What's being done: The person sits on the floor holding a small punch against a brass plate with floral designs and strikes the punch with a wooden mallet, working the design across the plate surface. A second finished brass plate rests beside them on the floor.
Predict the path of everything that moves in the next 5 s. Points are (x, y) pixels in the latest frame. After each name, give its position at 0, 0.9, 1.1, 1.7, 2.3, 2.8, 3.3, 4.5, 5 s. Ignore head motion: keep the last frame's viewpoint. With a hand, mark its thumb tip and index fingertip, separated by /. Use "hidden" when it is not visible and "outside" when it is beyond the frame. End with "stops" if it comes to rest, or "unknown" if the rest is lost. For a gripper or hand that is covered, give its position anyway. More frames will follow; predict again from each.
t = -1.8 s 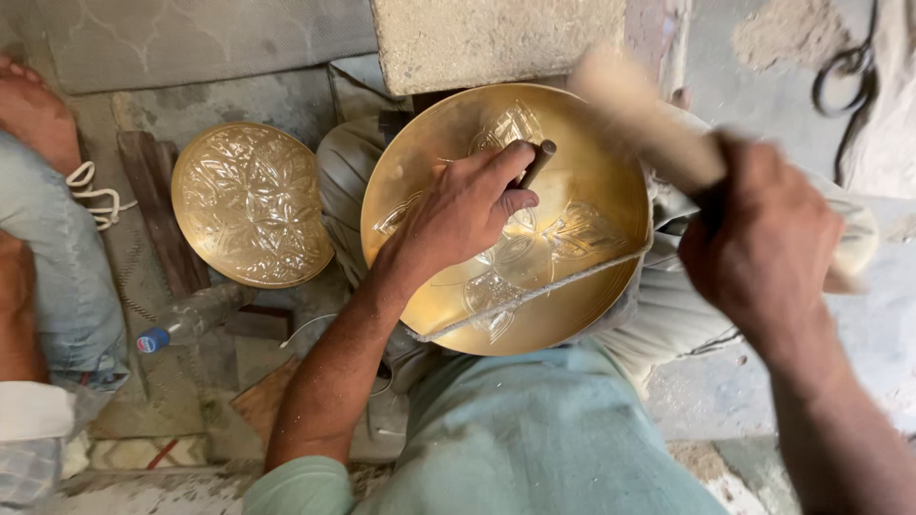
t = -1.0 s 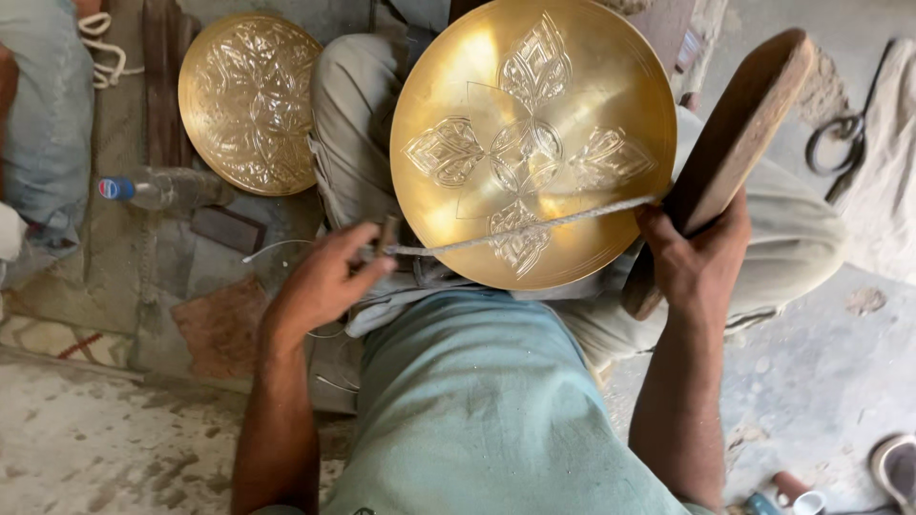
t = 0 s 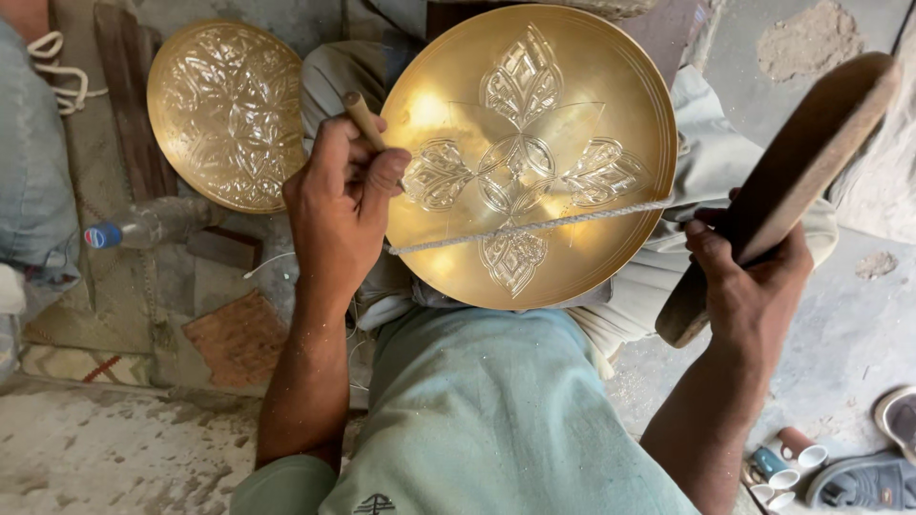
wooden mallet: (780, 193) (728, 169) (738, 165) (768, 126) (727, 9) (746, 55) (765, 154) (812, 91) (725, 50)
small metal punch: (369, 129) (369, 238) (382, 186) (537, 81) (540, 85) (554, 92) (599, 111) (589, 97) (539, 86)
left hand: (401, 148)/(380, 133) (403, 250)/(380, 242) (421, 204)/(395, 185) (555, 113)/(532, 80) (562, 119)/(535, 94) (570, 122)/(555, 84) (582, 146)/(598, 99) (571, 137)/(586, 90) (552, 124)/(533, 90)
right hand: (700, 226)/(736, 201) (664, 213)/(676, 195) (670, 210)/(687, 176) (721, 176)/(774, 119) (784, 14)/outside (795, 68)/(789, 16) (779, 165)/(785, 112) (771, 150)/(775, 98) (757, 57)/(757, 23)

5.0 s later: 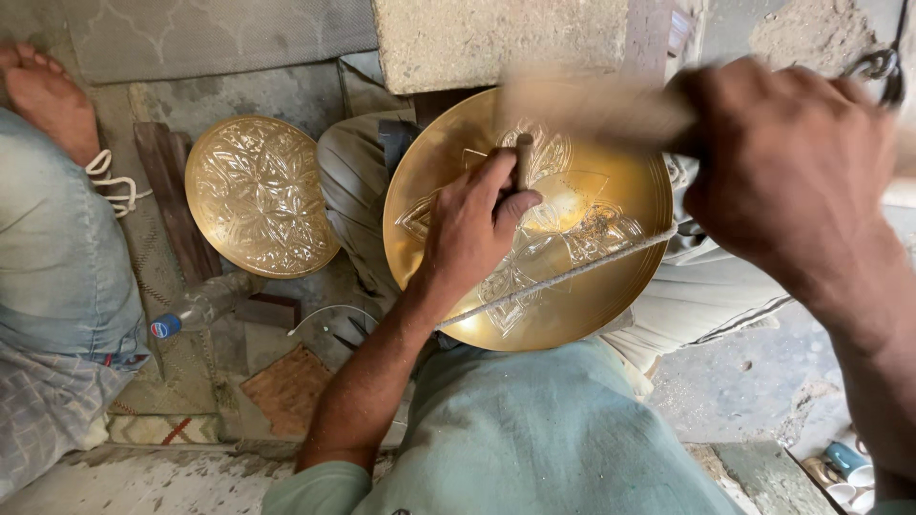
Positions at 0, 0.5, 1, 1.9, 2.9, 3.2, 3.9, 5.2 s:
wooden mallet: (687, 122) (791, 154) (817, 145) (796, 152) (759, 153) (759, 162) (766, 140) (804, 124)
small metal punch: (522, 163) (556, 159) (581, 171) (585, 167) (580, 163) (582, 162) (572, 158) (563, 152)
left hand: (540, 195)/(517, 168) (559, 192)/(544, 159) (571, 208)/(576, 163) (573, 203)/(575, 161) (573, 196)/(567, 164) (576, 198)/(572, 163) (575, 193)/(559, 165) (567, 188)/(556, 151)
right hand: (719, 124)/(712, 97) (760, 205)/(806, 167) (736, 208)/(794, 161) (750, 201)/(773, 152) (753, 193)/(766, 138) (751, 190)/(761, 128) (762, 181)/(783, 103) (765, 171)/(776, 104)

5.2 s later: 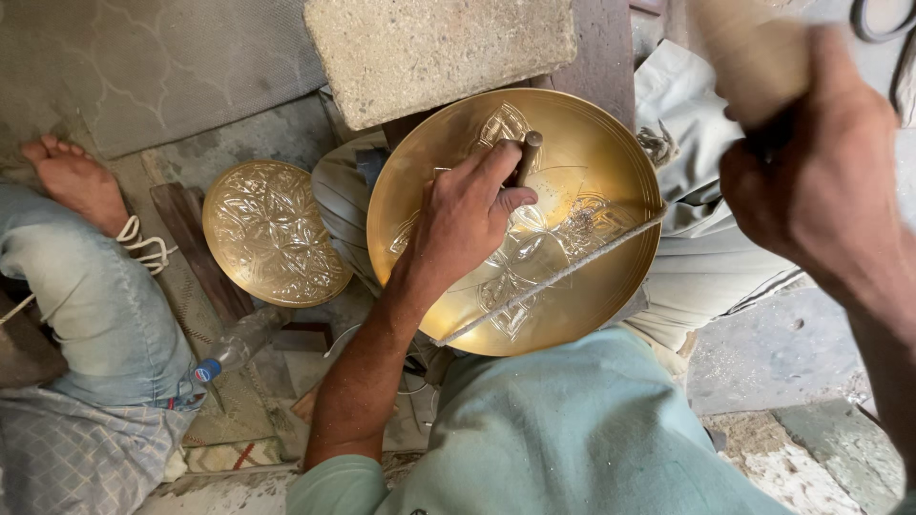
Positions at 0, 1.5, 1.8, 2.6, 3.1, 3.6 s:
wooden mallet: (770, 93) (670, 110) (711, 56) (627, 73) (628, 48) (595, 94)
small metal punch: (525, 160) (511, 165) (500, 156) (488, 162) stops
left hand: (537, 195)/(517, 161) (519, 195)/(496, 168) (514, 191)/(488, 156) (506, 193)/(478, 160) (503, 194)/(473, 163) (498, 197)/(471, 164)
right hand: (738, 147)/(734, 77) (735, 117)/(714, 66) (702, 114)/(679, 75) (680, 100)/(655, 64) (682, 105)/(628, 67) (651, 110)/(611, 51)

